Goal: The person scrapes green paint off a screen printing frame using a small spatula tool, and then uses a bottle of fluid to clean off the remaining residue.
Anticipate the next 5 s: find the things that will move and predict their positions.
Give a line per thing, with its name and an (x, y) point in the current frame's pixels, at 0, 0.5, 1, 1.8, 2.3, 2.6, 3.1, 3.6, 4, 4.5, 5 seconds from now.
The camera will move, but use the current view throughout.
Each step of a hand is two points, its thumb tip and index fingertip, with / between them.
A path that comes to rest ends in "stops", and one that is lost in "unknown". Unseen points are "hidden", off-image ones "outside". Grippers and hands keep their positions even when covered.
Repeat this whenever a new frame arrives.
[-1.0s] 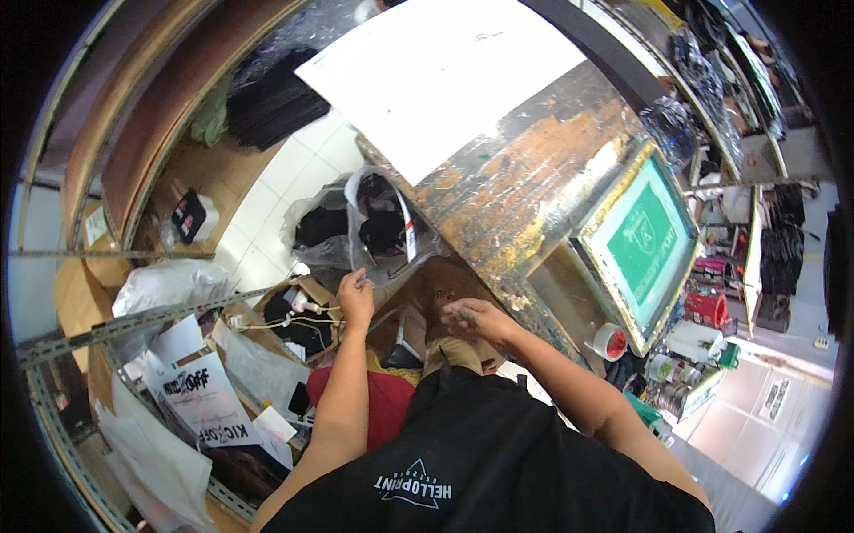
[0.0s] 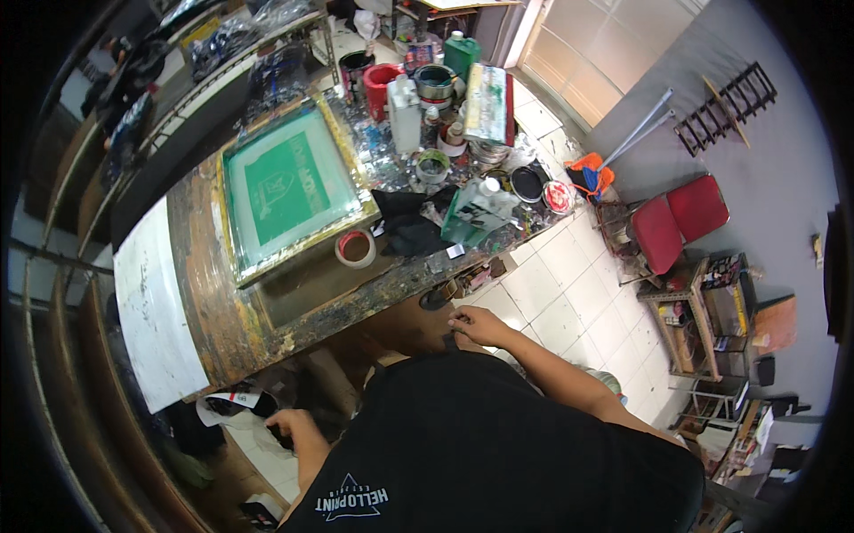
left hand: (265, 420)/(289, 423) (386, 325)/(379, 327) (374, 298)/(369, 309) (338, 308)/(344, 326) (351, 306)/(342, 326) (361, 304)/(347, 320) (386, 310)/(378, 311) (400, 292)/(386, 302) (418, 301)/(413, 292) (419, 316)/(393, 257) (331, 375)/(331, 377)
right hand: (448, 324)/(450, 320) (518, 299)/(518, 296) (515, 317)/(516, 317) (523, 314)/(526, 319) (522, 328)/(523, 330) (518, 332)/(522, 335) (520, 361)/(522, 365) (513, 351)/(521, 360) (474, 323)/(465, 321) (412, 221)/(356, 259) (456, 267)/(438, 294)

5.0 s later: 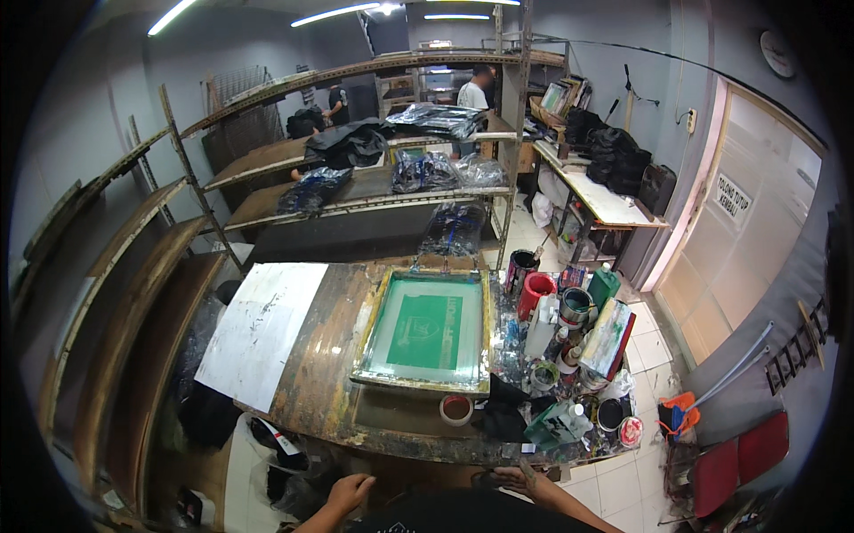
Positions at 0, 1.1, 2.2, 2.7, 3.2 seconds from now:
left hand: (372, 482)/(369, 483) (371, 492)/(368, 498) (319, 497)/(312, 505) (328, 506)/(325, 516) (343, 510)/(339, 518)
right hand: (520, 458)/(495, 472) (498, 508)/(509, 518) (441, 524)/(434, 528) outside outside

